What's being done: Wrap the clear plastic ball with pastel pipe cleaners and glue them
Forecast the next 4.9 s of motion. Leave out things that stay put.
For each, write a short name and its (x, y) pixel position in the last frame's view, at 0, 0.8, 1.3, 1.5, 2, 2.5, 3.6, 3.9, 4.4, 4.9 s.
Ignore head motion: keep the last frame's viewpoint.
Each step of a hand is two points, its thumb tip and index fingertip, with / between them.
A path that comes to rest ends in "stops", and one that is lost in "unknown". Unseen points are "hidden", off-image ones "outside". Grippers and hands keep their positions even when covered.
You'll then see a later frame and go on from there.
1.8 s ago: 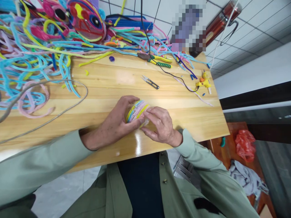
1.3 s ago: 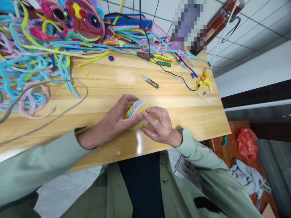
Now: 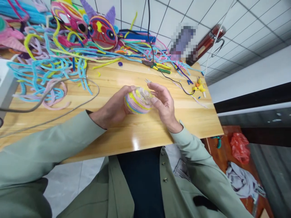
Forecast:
left hand: (138, 85)/(144, 93) (133, 81)/(144, 87) (136, 84)/(145, 91) (136, 85)/(144, 89) (137, 91)/(142, 94) (138, 93)/(143, 97) (136, 89)/(145, 92) (135, 87)/(145, 91) (140, 90)/(147, 94) (140, 90)/(147, 95)
right hand: (151, 100)/(149, 86) (149, 96)/(150, 88) (152, 102)/(151, 91) (148, 106)/(151, 91) (140, 109)/(137, 102) (141, 111)/(138, 105) (148, 114)/(154, 102) (152, 112)/(159, 99) (147, 115)/(147, 106) (147, 114)/(156, 101)

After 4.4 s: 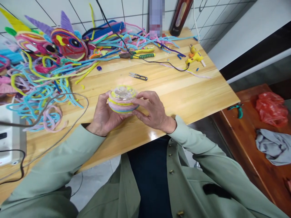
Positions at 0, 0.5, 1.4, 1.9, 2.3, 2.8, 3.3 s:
left hand: (116, 89)/(128, 89) (116, 89)/(128, 90) (111, 88)/(124, 87) (112, 88)/(124, 89) (129, 105)/(117, 86) (134, 107)/(124, 90) (136, 108)/(126, 90)
right hand: (133, 111)/(129, 102) (132, 110)/(135, 95) (134, 109)/(132, 96) (139, 104)/(137, 92) (138, 107)/(136, 94) (132, 103)/(132, 96) (131, 103)/(131, 96)

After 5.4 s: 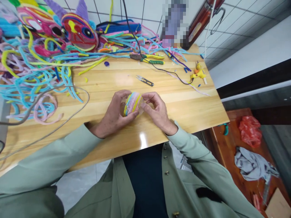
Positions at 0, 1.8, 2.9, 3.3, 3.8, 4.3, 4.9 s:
clear plastic ball wrapped in pastel pipe cleaners: (133, 105) (129, 100) (124, 95) stops
yellow hot glue gun: (199, 74) hidden (153, 89) (152, 90) (152, 90) stops
left hand: (138, 112)/(132, 94) (131, 107)/(125, 88) (129, 101)/(120, 84) stops

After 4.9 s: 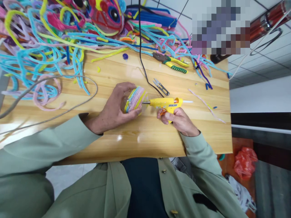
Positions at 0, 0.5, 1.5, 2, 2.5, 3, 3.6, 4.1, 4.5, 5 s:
right hand: (164, 114)/(160, 118) (163, 115)/(165, 123) (163, 115)/(165, 123) (164, 115)/(166, 122) (163, 115)/(166, 123) (163, 115)/(162, 120) (163, 116)/(166, 123) (164, 115)/(163, 120) (163, 116)/(162, 119) (164, 115)/(167, 123)

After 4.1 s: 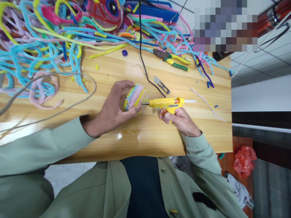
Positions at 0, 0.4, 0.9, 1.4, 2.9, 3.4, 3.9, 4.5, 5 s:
right hand: (164, 114)/(163, 119) (163, 114)/(162, 118) (164, 114)/(167, 121) (163, 114)/(169, 122) (163, 114)/(167, 121) (164, 114)/(168, 122) (163, 114)/(168, 121) stops

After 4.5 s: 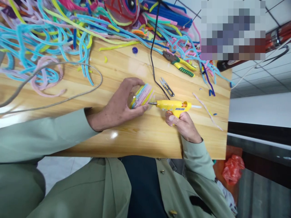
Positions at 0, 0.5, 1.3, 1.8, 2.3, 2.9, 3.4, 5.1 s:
yellow hot glue gun: (175, 107) (175, 106) (175, 106) (175, 106) (175, 106) (177, 105) (175, 106) (226, 101)
right hand: (167, 116)/(169, 122) (168, 116)/(170, 122) (168, 116)/(170, 122) (168, 116)/(170, 123) (168, 116)/(169, 123) (170, 115)/(170, 121) (168, 116)/(169, 121) (232, 90)/(231, 94)

